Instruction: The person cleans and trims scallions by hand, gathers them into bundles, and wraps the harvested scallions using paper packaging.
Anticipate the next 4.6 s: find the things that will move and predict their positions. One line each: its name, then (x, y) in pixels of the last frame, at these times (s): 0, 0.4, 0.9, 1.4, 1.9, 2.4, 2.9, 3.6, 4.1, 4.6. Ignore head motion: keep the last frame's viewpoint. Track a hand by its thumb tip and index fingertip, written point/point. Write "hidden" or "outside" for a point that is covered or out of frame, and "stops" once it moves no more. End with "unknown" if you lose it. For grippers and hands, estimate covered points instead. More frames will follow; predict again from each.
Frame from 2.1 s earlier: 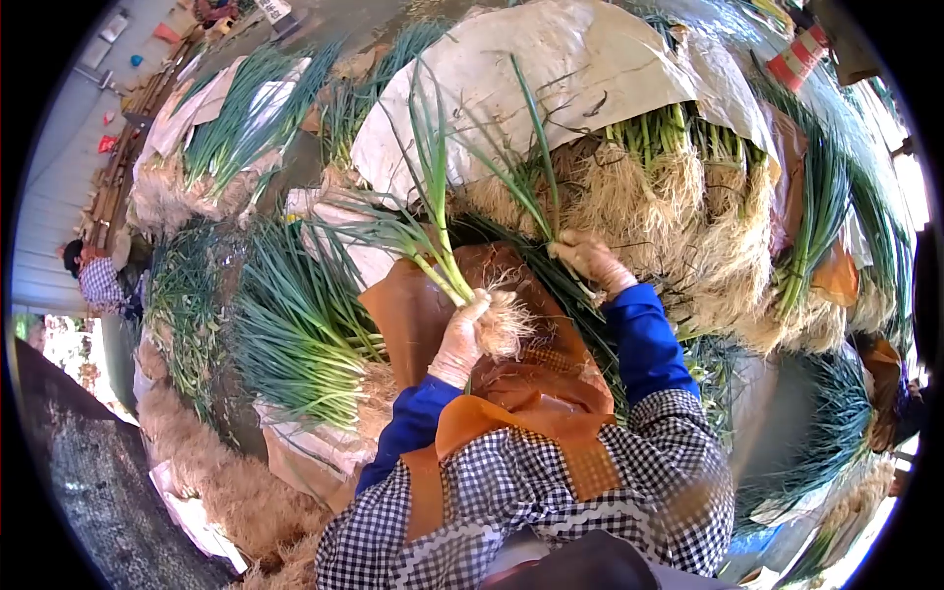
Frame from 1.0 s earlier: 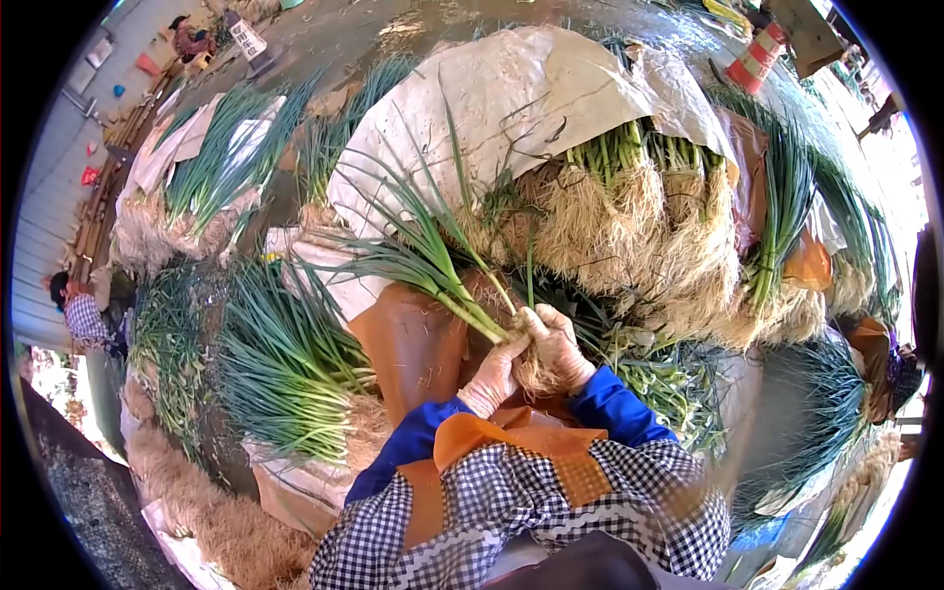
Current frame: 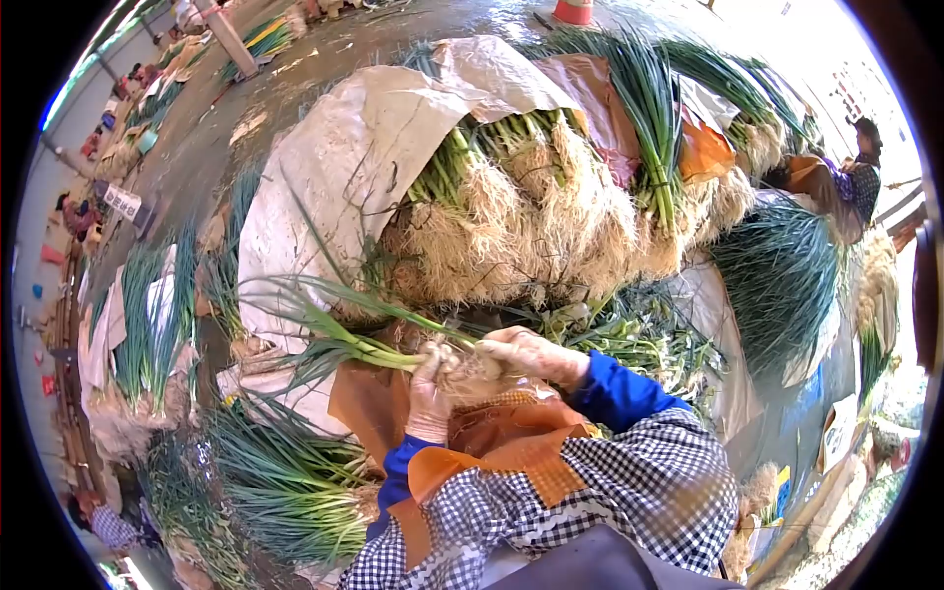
small bunch of scallions: (376, 342) (402, 342) (449, 307) (503, 284) (510, 298) (501, 302) (507, 299) (513, 297) (503, 297) (511, 299)
left hand: (439, 354)/(440, 342) (498, 356)/(506, 345) (532, 304)/(537, 306) (606, 316)/(606, 304) (587, 338)/(590, 326) (576, 342)/(577, 333) (571, 339)/(574, 325) (569, 337)/(583, 331) (569, 337)/(574, 328) (556, 335)/(569, 330)
right hand: (481, 335)/(491, 359) (476, 312)/(476, 337) (663, 242)/(671, 246) (643, 240)/(640, 244) (647, 369)/(648, 373) (590, 316)/(593, 330) (605, 286)/(590, 299) (598, 273)/(572, 278) (572, 311)/(568, 310) (593, 313)/(576, 298)

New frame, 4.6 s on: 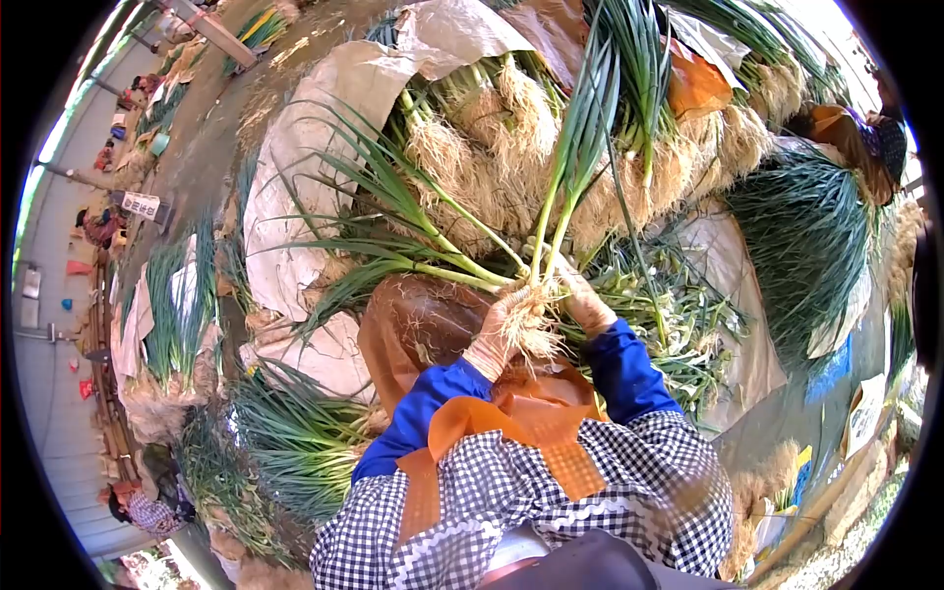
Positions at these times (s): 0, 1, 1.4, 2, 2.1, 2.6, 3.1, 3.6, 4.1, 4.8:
small bunch of scallions: (469, 254) (464, 255) (455, 256) (459, 257) (455, 256) (467, 256) (461, 258) (445, 251) (460, 257) (480, 252)
left hand: (522, 289)/(538, 284) (524, 292)/(523, 275) (526, 296)/(524, 281) (527, 296)/(526, 283) (523, 292)/(522, 282) (526, 290)/(526, 282) (520, 285)/(522, 277) (477, 314)/(491, 266) (550, 298)/(560, 289) (531, 282)/(551, 284)
right hand: (556, 265)/(539, 249) (547, 395)/(533, 393) (519, 275)/(531, 271) (517, 284)/(533, 274) (511, 287)/(527, 279) (566, 242)/(579, 249) (545, 367)/(541, 364) (622, 237)/(624, 236) (559, 239)/(560, 252) (599, 266)/(584, 263)

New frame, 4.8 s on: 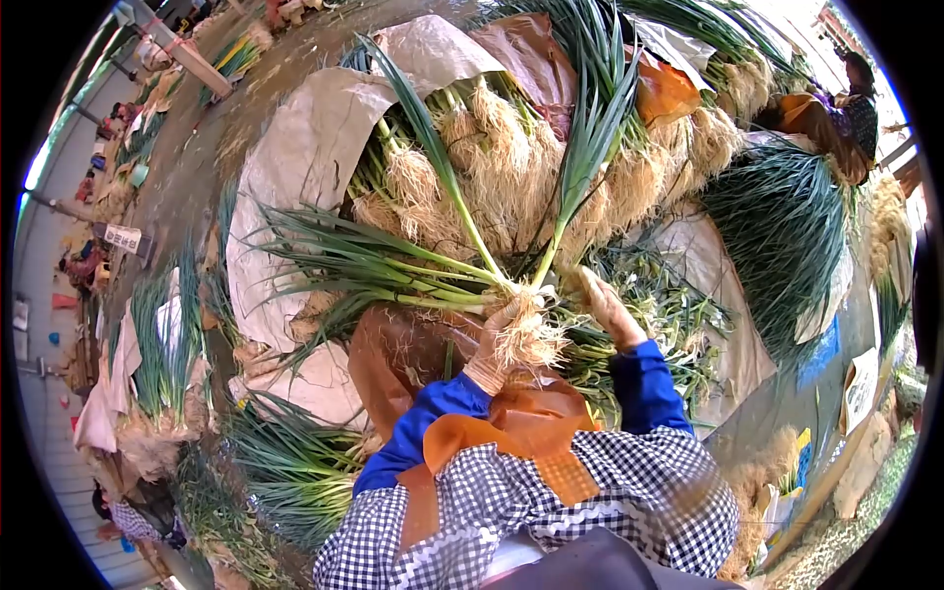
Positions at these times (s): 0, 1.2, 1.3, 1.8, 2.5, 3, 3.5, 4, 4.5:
small bunch of scallions: (465, 273) (453, 271) (466, 277) (484, 270) (485, 262) (483, 255) (478, 259) (469, 263) (472, 250)
left hand: (516, 299)/(536, 300) (517, 297)/(530, 284) (529, 307)/(541, 299) (526, 305)/(536, 300) (514, 301)/(533, 301) (502, 294)/(515, 292) (512, 307)/(507, 297) (467, 291)/(497, 281) (523, 302)/(538, 284)
right hand: (580, 278)/(566, 276) (595, 218)/(596, 214) (575, 247)/(576, 246) (610, 327)/(621, 325) (555, 241)/(545, 247) (599, 298)/(590, 312) (531, 301)/(531, 293) (596, 217)/(606, 229) (586, 213)/(585, 219)

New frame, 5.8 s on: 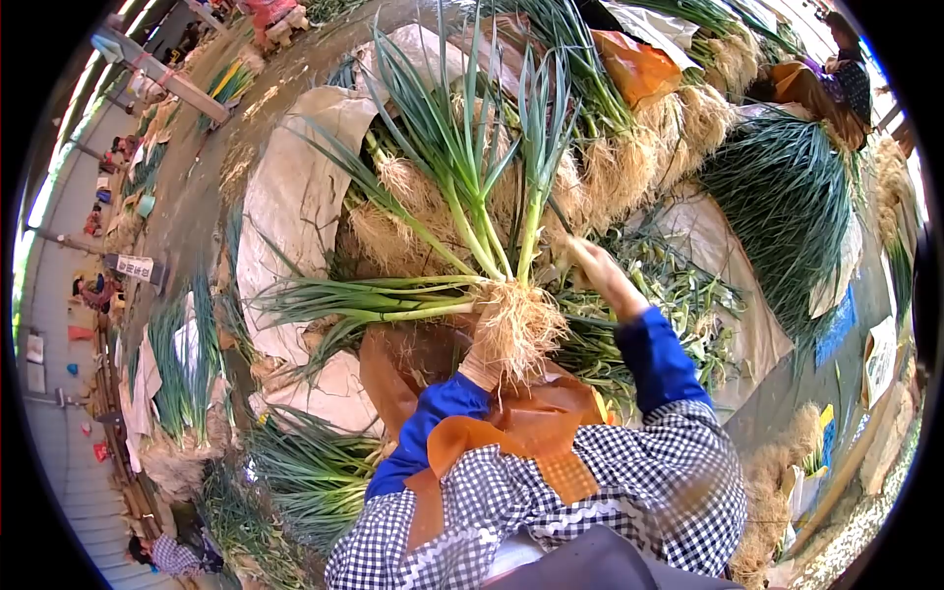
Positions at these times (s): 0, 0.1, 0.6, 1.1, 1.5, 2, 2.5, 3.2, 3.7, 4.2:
small bunch of scallions: (479, 254) (479, 253) (481, 257) (475, 253) (468, 252) (475, 253) (466, 244) (454, 256) (257, 300) (170, 483)
left hand: (505, 296)/(528, 289) (506, 298)/(526, 289) (511, 304)/(523, 297) (531, 322)/(530, 299) (521, 331)/(522, 299) (506, 304)/(511, 289) (487, 303)/(507, 292) (515, 339)/(515, 307) (269, 369)/(278, 341) (179, 520)/(171, 500)
right hand: (569, 258)/(562, 253) (553, 221)/(542, 225) (520, 251)/(517, 242) (585, 346)/(589, 339) (524, 242)/(515, 248) (531, 294)/(543, 303) (515, 267)/(509, 251) (536, 276)/(515, 284) (571, 306)/(579, 319) (216, 473)/(195, 471)

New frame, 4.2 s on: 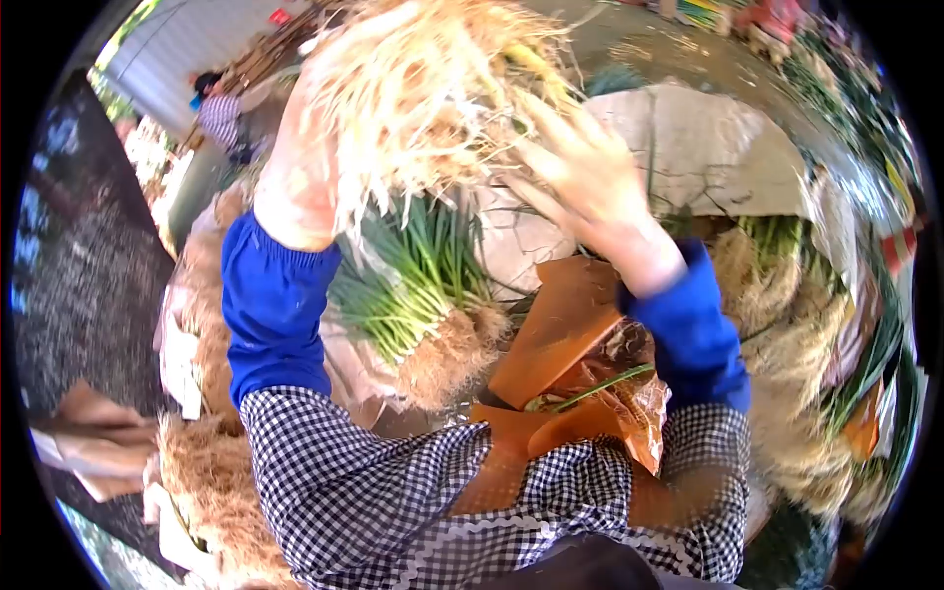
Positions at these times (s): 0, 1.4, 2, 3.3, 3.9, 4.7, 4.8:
small bunch of scallions: (465, 88) (404, 294) hidden hidden hidden hidden hidden
large bundle of trimmed scallions: (413, 288) (413, 288) (413, 288) (394, 278) (389, 278) (398, 263) (393, 270)
pale wrapping sheet: (443, 302) (443, 302) (435, 333) (417, 308) (411, 305) (410, 288) (410, 298)
left hand: (392, 112)/(412, 91) (433, 330)/(438, 328) (354, 403)/(351, 406) (401, 308)/(392, 308) (398, 314)/(398, 310) (406, 285)/(403, 284) (408, 301)/(410, 297)
right hand: (530, 171)/(517, 135) (533, 240)/(533, 239) (548, 246)/(552, 242) (397, 335)/(398, 321) (409, 305)/(419, 304) (453, 318)/(458, 320) (456, 316)/(459, 319)

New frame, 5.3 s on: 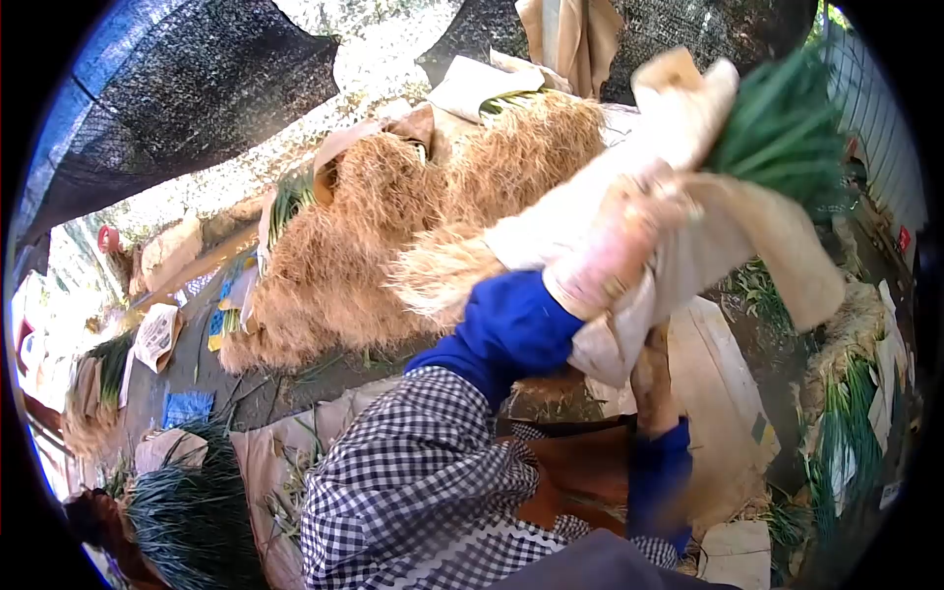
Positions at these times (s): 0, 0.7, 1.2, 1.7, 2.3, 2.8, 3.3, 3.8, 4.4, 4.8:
large bundle of trimmed scallions: (634, 199) (424, 116) (422, 135) (436, 140) hidden hidden hidden hidden hidden hidden
pale wrapping sheet: (649, 221) (403, 99) (395, 98) (434, 88) hidden hidden hidden hidden hidden hidden
large white wrapping sheet: (735, 558) (735, 558) (735, 558) (735, 558) (735, 558) (735, 558) outside hidden (797, 427) (700, 408)
left hand: (695, 214)/(694, 185) (392, 81)/(395, 79) (404, 87)/(403, 89) (407, 96)/(402, 93) (622, 371)/(635, 355) (517, 418)/(511, 417) outside unknown
right hand: (619, 327)/(637, 292) (625, 270)/(633, 255) (518, 176)/(522, 193) (608, 358)/(614, 347) (710, 511)/(715, 514) (583, 537)/(576, 541) outside unknown

